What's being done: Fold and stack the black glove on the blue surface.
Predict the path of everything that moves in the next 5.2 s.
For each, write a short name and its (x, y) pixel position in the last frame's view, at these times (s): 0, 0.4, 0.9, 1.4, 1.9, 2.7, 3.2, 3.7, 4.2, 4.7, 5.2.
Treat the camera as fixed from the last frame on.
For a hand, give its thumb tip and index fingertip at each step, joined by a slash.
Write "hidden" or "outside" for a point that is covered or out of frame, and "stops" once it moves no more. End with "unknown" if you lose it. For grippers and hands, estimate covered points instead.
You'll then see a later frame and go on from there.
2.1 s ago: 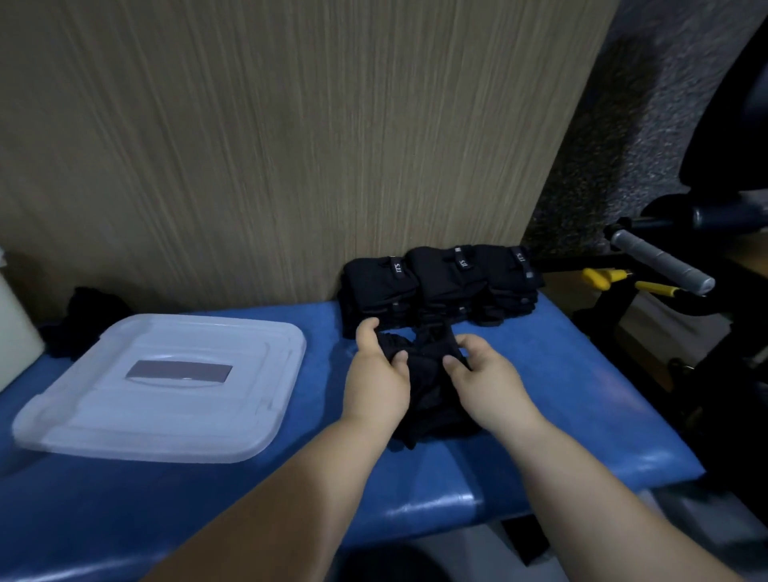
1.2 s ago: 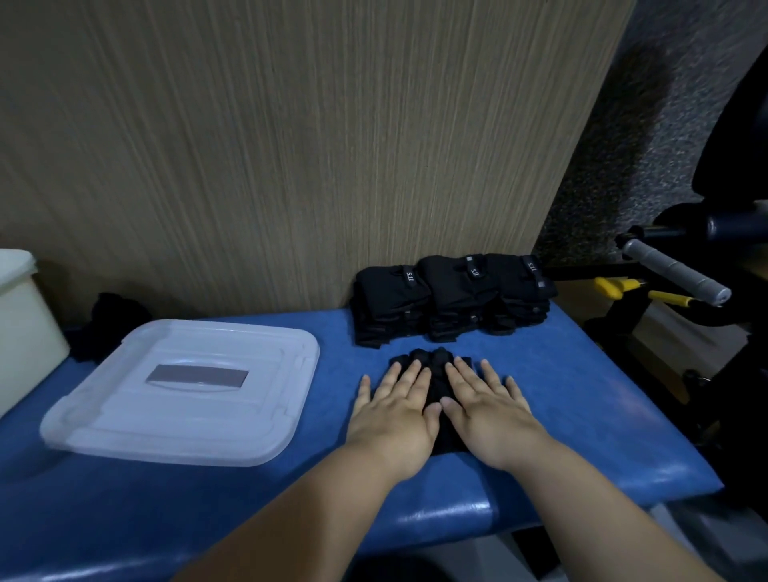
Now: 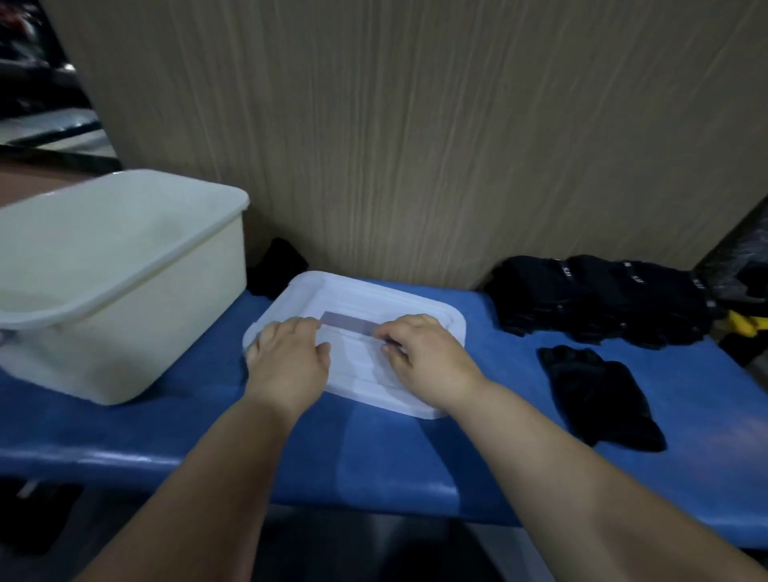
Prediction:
black fingerless glove: (276, 266) (276, 266) (276, 267) (291, 268) (412, 294) (508, 347) (505, 337) (500, 369) (510, 365) (482, 347) (508, 362)
left hand: (322, 335)/(315, 315) (278, 326)/(266, 306) (266, 319)/(257, 303) (278, 305)/(268, 292) (403, 297)/(401, 301) (485, 330)/(468, 324) (505, 363)/(509, 347) (477, 361)/(475, 363) (512, 382)/(489, 375) (484, 333)/(478, 338) (485, 336)/(497, 330)
right hand: (386, 344)/(372, 335) (309, 303)/(310, 293) (281, 267)/(301, 243) (298, 263)/(309, 269) (422, 338)/(418, 324) (532, 373)/(544, 364) (542, 373)/(519, 351) (523, 373)/(537, 367) (543, 363)/(530, 339) (532, 390)/(502, 350) (527, 359)/(511, 359)

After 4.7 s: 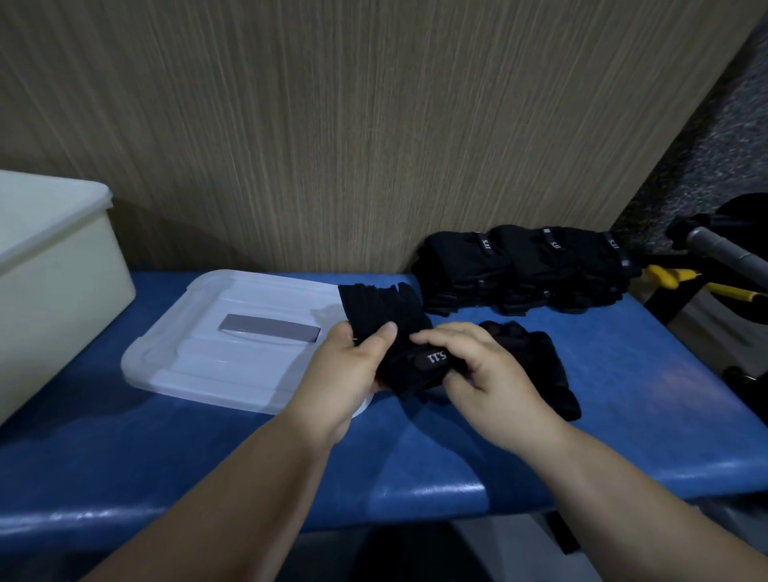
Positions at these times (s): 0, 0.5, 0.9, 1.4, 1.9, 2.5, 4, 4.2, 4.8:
black fingerless glove: (540, 366) (540, 366) (540, 366) (540, 366) (540, 366) (540, 366) (486, 358) (453, 366) (452, 370)
black fingerless glove: (394, 336) (422, 349) (454, 348) (439, 356) (448, 348) (442, 369) (430, 357) (408, 344) (407, 329)
left hand: (392, 321)/(391, 326) (395, 324)/(409, 315) (429, 342)/(429, 334) (422, 328)/(437, 327) (424, 340)/(427, 318) (431, 352)/(434, 326) (443, 364)/(435, 335) (421, 339)/(418, 358) (431, 334)/(415, 354)
right hand: (446, 376)/(408, 339) (436, 345)/(423, 346) (467, 336)/(457, 325) (481, 322)/(477, 323) (466, 338)/(478, 302) (451, 360)/(448, 332) (488, 329)/(491, 331) (474, 328)/(469, 318) (470, 344)/(471, 322)

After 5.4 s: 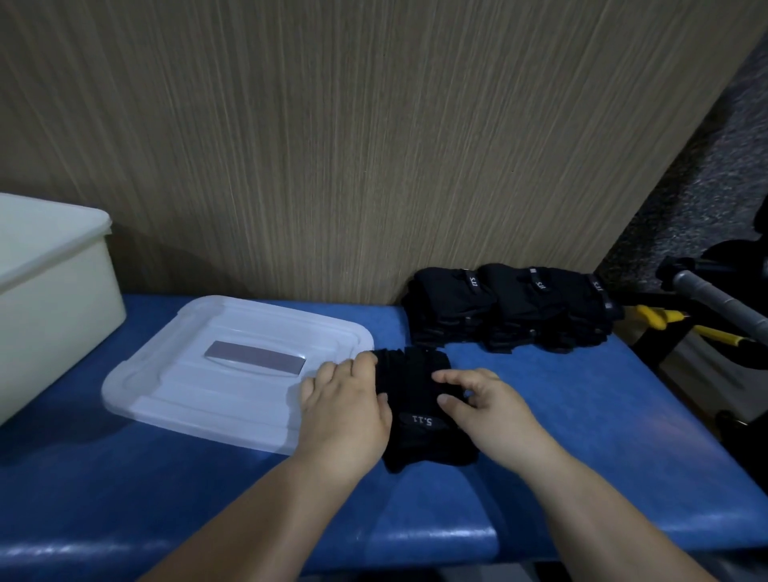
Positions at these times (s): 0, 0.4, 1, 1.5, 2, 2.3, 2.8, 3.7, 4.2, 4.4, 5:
black fingerless glove: (420, 406) (418, 408) (418, 407) (420, 407) (441, 409) (437, 399) (443, 403) (435, 413) (439, 428) (437, 429) (473, 357)
left hand: (382, 378)/(374, 348) (412, 390)/(414, 362) (404, 400)/(406, 371) (385, 425)/(414, 391) (412, 406)/(412, 405) (406, 385)/(401, 341) (418, 399)/(422, 355) (429, 425)/(432, 370) (425, 423)/(397, 366) (432, 423)/(394, 385) (459, 350)/(431, 317)
right hand: (436, 393)/(430, 370) (425, 398)/(416, 361) (443, 414)/(427, 377) (473, 439)/(435, 400) (459, 465)/(443, 401) (457, 404)/(452, 400) (455, 392)/(466, 371) (439, 404)/(435, 366) (446, 413)/(464, 382) (445, 418)/(471, 391) (494, 360)/(495, 332)

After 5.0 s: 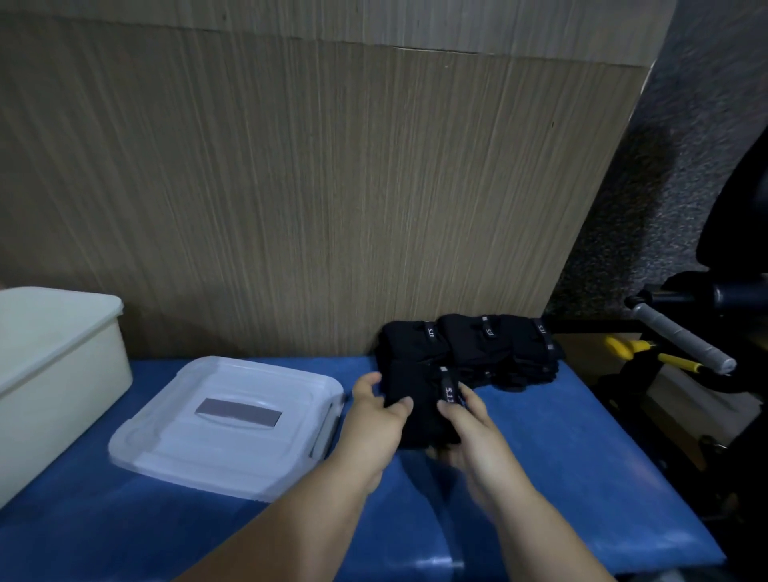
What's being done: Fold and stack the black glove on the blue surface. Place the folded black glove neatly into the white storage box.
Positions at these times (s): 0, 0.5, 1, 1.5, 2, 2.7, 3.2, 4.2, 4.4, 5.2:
black fingerless glove: (422, 402) (429, 332) (422, 331) (418, 338) (417, 339) (428, 328) stops
white plastic storage box: (50, 378) (50, 378) (50, 378) (50, 378) (50, 378) (50, 378) (50, 378) (87, 374) (97, 370) (226, 356)
left hand: (406, 398)/(385, 370) (410, 325)/(394, 311) (410, 324)/(394, 303) (412, 327)/(406, 308) (415, 329)/(404, 311) (315, 322)/(299, 311) outside outside outside (44, 448)/(25, 439)
right hand: (436, 405)/(439, 380) (442, 327)/(462, 308) (435, 318)/(453, 298) (430, 324)/(429, 305) (428, 327)/(429, 308) (347, 309)/(347, 288) (49, 361)/(60, 336) (52, 361)/(84, 333) (142, 348)/(179, 322) (308, 350)/(299, 337)

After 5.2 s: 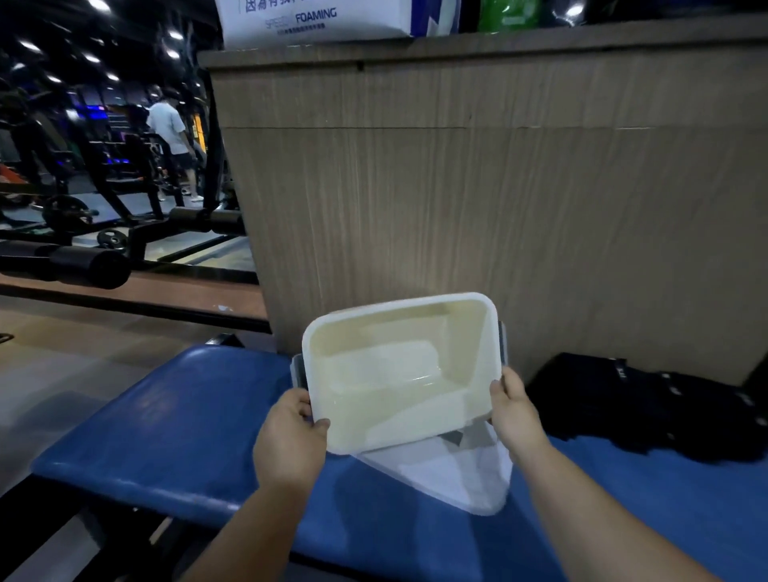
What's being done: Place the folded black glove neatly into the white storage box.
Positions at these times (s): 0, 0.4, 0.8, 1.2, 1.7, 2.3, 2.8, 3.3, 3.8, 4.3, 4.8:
black fingerless glove: (588, 377) (588, 377) (588, 377) (588, 377) (588, 377) (588, 377) (588, 377) (591, 378) (572, 359) (488, 433) (421, 426)
white plastic storage box: (402, 372) (434, 390) (415, 388) (388, 388) (380, 383) stops
left hand: (322, 419)/(318, 409) (355, 436)/(359, 430) (338, 436)/(335, 434) (312, 440)/(306, 436) (349, 457)/(322, 448) (534, 430)/(525, 424) (581, 377)/(576, 396) (609, 376)/(582, 375) (564, 359)/(565, 354) (468, 422)/(477, 415) (405, 403)/(384, 397)
right hand: (496, 380)/(485, 366) (517, 425)/(516, 397) (495, 424)/(494, 385) (467, 414)/(469, 379) (482, 417)/(488, 398) (585, 417)/(576, 423) (609, 411)/(599, 421) (606, 408)/(596, 417) (646, 372)/(595, 380) (511, 421)/(501, 411) (437, 409)/(448, 407)

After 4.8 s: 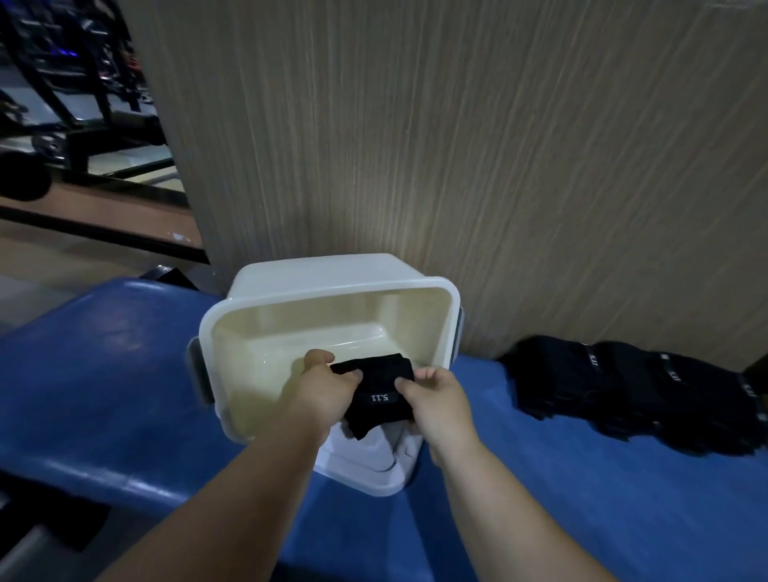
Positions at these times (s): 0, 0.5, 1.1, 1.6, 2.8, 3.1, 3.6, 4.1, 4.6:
black fingerless glove: (377, 392) (374, 375) (369, 358) (364, 347) stops
folded black gloves: (562, 364) (562, 364) (562, 364) (562, 364) (562, 364) (562, 364) (574, 365) (578, 349) (532, 395)
left hand: (357, 369)/(334, 359) (347, 352)/(329, 337) (353, 364)/(355, 346) (353, 355)/(351, 334) (476, 390)/(468, 375) (534, 384)/(526, 386) (571, 358)/(553, 370) (558, 349)/(550, 337) (496, 379)/(509, 367)
right hand: (394, 380)/(408, 377) (374, 383)/(384, 346) (371, 373)/(378, 345) (372, 358)/(377, 338) (523, 399)/(517, 384) (574, 402)/(566, 394) (574, 393)/(564, 397) (585, 401)/(572, 394) (611, 377)/(563, 379)

